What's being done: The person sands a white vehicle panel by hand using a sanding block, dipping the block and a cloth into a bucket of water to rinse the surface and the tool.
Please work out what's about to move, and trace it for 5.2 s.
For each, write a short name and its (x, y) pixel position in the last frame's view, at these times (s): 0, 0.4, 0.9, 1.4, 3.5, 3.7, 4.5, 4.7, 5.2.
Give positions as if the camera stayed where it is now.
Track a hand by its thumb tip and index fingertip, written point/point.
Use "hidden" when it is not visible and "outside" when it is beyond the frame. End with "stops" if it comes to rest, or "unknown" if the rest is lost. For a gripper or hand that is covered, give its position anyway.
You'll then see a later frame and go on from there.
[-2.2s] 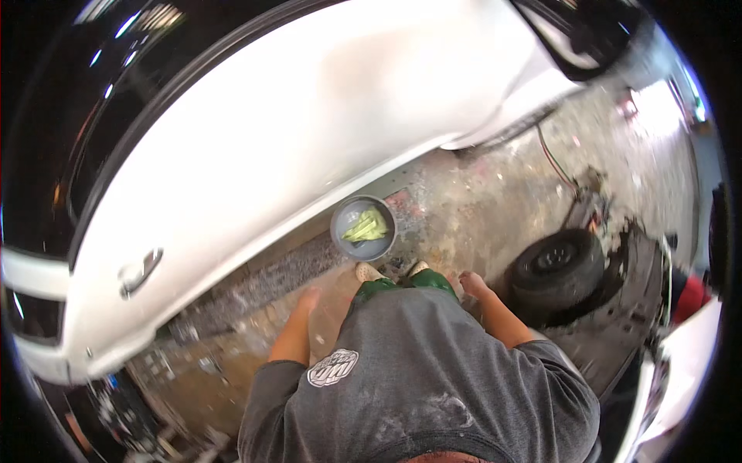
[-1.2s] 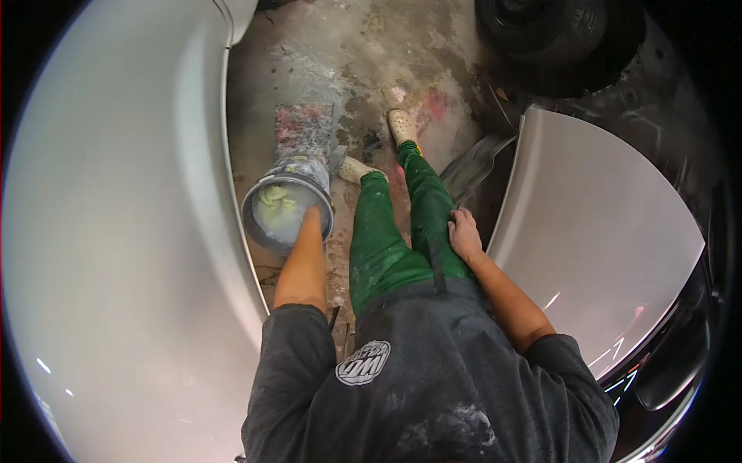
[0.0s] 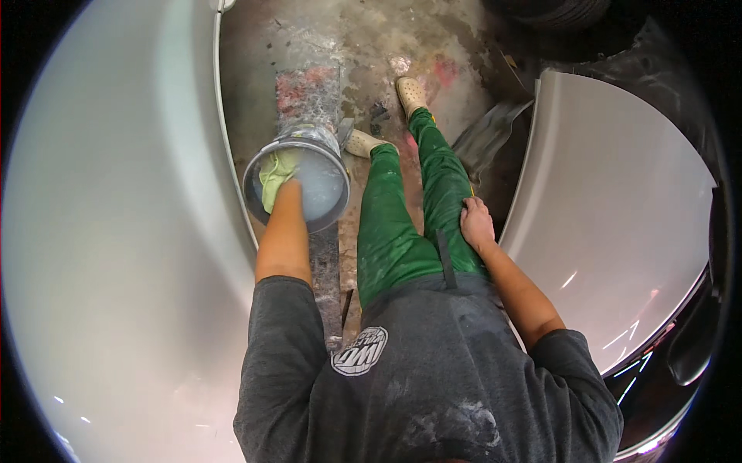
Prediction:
yellow sanding block with dark sandpaper: hidden hidden (293, 200) (289, 189) (367, 195) (368, 194) (376, 184) (391, 168) (400, 195)
left hand: (313, 172)/(306, 171) (307, 177)/(301, 173) (301, 179)/(296, 173) (284, 186)/(284, 175) (360, 197)/(338, 170) (353, 202)/(355, 175) (350, 208)/(351, 184) (349, 206)/(362, 182) (263, 169)/(265, 163)
right hand: (464, 211)/(466, 202) (460, 210)/(462, 200) (456, 208)/(458, 199) (437, 184)/(439, 170) (385, 196)/(377, 180) (393, 192)/(388, 171) (414, 178)/(407, 167) (410, 179)/(397, 173) (414, 198)/(408, 194)

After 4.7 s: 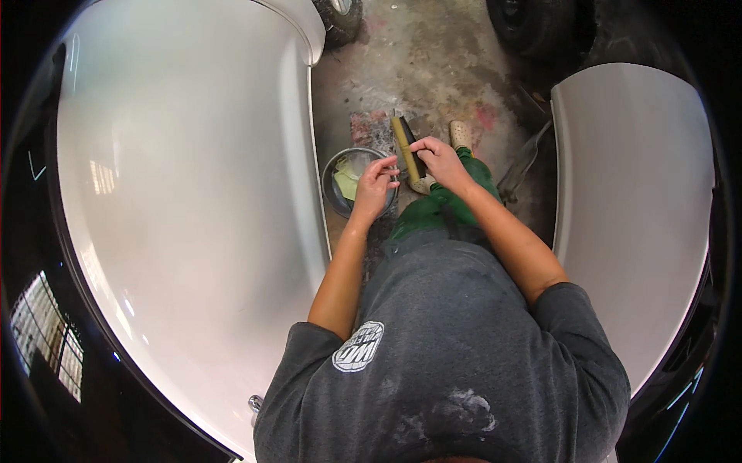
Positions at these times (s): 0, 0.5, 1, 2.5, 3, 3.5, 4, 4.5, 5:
light green cloth: (345, 179) (356, 185) hidden (369, 183) stops
yellow sanding block with dark sandpaper: (408, 148) (439, 194) (445, 203) (459, 180) (461, 176) (460, 175) (448, 174) (376, 170) (376, 139)
left hand: (386, 175)/(394, 161) (342, 184)/(344, 182) (368, 193)/(364, 192) (370, 178)/(367, 178) (365, 183)/(363, 184) (375, 181)/(373, 182) (371, 198)/(369, 198) (397, 249)/(391, 241) (416, 320)/(415, 319)
right hand: (420, 154)/(414, 153) (444, 191)/(441, 190) (451, 200)/(446, 200) (464, 174)/(459, 175) (466, 169)/(462, 170) (465, 168)/(461, 169) (448, 168)/(445, 168) (386, 185)/(379, 177) (460, 172)/(461, 166)

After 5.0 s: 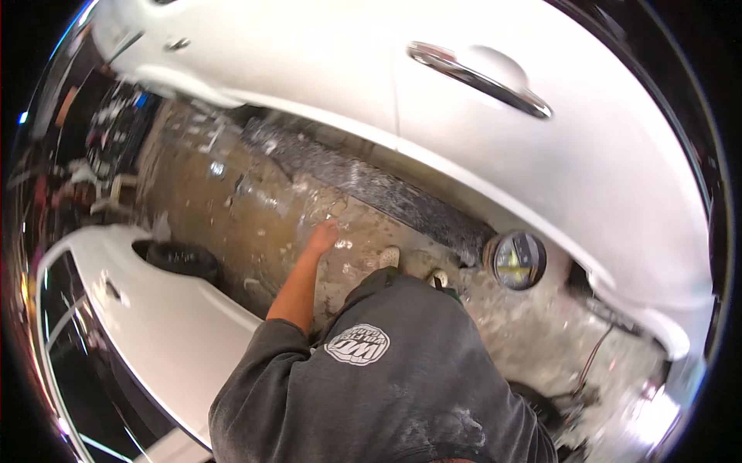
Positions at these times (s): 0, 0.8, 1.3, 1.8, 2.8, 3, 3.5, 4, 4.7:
black sanding block: hidden (252, 141) (252, 141) (252, 141) (254, 155) (238, 172) (240, 199) (350, 261) (521, 251)
left hand: (339, 231)/(334, 226) (282, 269)/(281, 265) (242, 270)/(244, 268) (239, 271)/(244, 274) (210, 226)/(214, 226) (208, 212)/(213, 209) (250, 209)/(270, 201) (362, 248)/(362, 253) (503, 250)/(509, 254)
right hand: (459, 324)/(461, 324) (414, 239)/(420, 239) (306, 200)/(313, 199) (266, 146)/(267, 140) (269, 156)/(275, 156) (254, 172)/(259, 173) (252, 214)/(262, 206) (328, 283)/(344, 279) (403, 345)/(411, 346)

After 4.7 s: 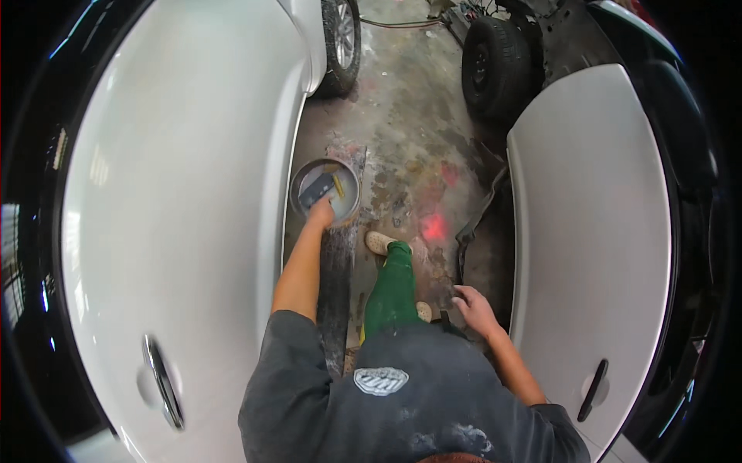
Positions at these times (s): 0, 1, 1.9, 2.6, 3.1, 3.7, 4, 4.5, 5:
light green cloth: hidden hidden hidden hidden hidden (324, 205) (288, 196) (303, 209) (317, 199)
black sanding block: (317, 191) (323, 209) (342, 118) (331, 128) (389, 134) (370, 141) (344, 180) (328, 187) (361, 141)
left hand: (327, 206)/(330, 194) (322, 216)/(320, 217) (324, 136)/(331, 134) (322, 147)/(334, 161) (339, 222)/(330, 217) (298, 215)/(300, 218) (255, 212)/(265, 212) (273, 212)/(275, 215) (296, 196)/(302, 192)
right hand: (453, 299)/(455, 286) (326, 184)/(325, 176) (343, 136)/(341, 120) (335, 154)/(329, 121) (386, 154)/(389, 135) (353, 153)/(356, 147) (324, 180)/(331, 190) (303, 182)/(303, 196) (330, 139)/(331, 153)

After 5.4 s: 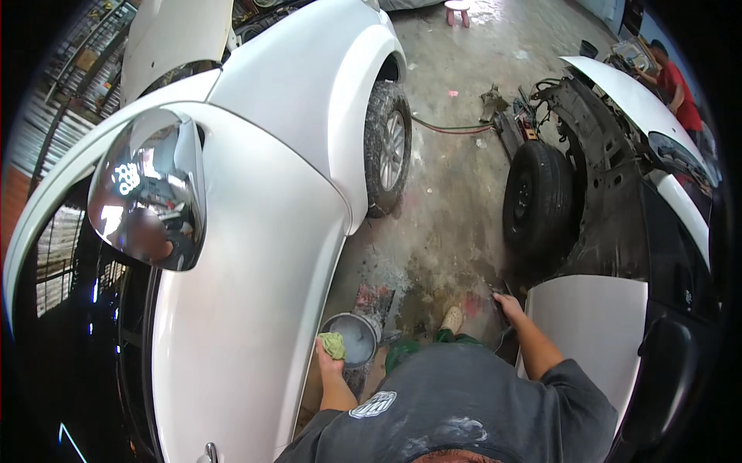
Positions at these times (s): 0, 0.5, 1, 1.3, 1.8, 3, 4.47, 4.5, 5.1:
light green cloth: (333, 345) (377, 238) (298, 51) (285, 33) (277, 59) stops
black sanding block: (500, 297) (517, 282) (479, 159) (394, 66) (329, 17) (323, 37) outside outside (340, 18)
left hand: (317, 336)/(328, 331) (362, 230)/(369, 225) (313, 48)/(278, 37) (288, 44)/(279, 21) (282, 75)/(268, 43) (278, 78)/(266, 46) stops
right hand: (496, 295)/(493, 302) (516, 279)/(518, 280) (469, 149)/(473, 145) (389, 71)/(387, 62) (321, 21)/(314, 12) (319, 30)/(312, 26) (334, 25)/(328, 23) (334, 21)/(328, 20) (331, 16)/(327, 15)

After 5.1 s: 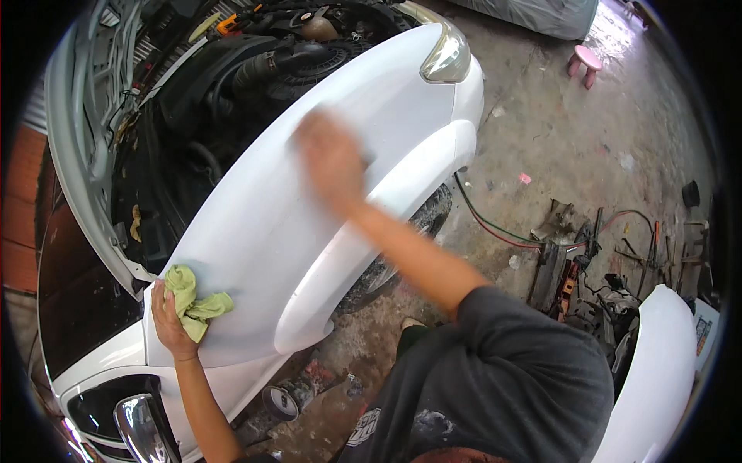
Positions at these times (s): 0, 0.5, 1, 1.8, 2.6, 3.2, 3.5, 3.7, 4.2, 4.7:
light green cloth: (192, 301) (196, 297) (197, 299) (196, 297) (192, 306) (198, 296) (193, 296) (210, 290) (313, 152) (412, 60)
black sanding block: (330, 148) (270, 192) (287, 191) (406, 70) (343, 124) (302, 182) (283, 205) (292, 250) (438, 218) (478, 124)
left hand: (202, 309)/(170, 293) (204, 304)/(173, 288) (204, 305)/(174, 290) (202, 302)/(171, 288) (200, 306)/(171, 293) (207, 306)/(177, 288) (202, 307)/(176, 304) (222, 297)/(212, 280) (315, 163)/(319, 143) (407, 72)/(411, 58)
right hand: (308, 147)/(308, 131) (247, 199)/(238, 182) (263, 198)/(260, 177) (392, 82)/(392, 68) (330, 124)/(325, 109) (283, 195)/(275, 184) (265, 203)/(264, 178) (278, 266)/(262, 249) (440, 238)/(431, 215) (477, 139)/(467, 106)

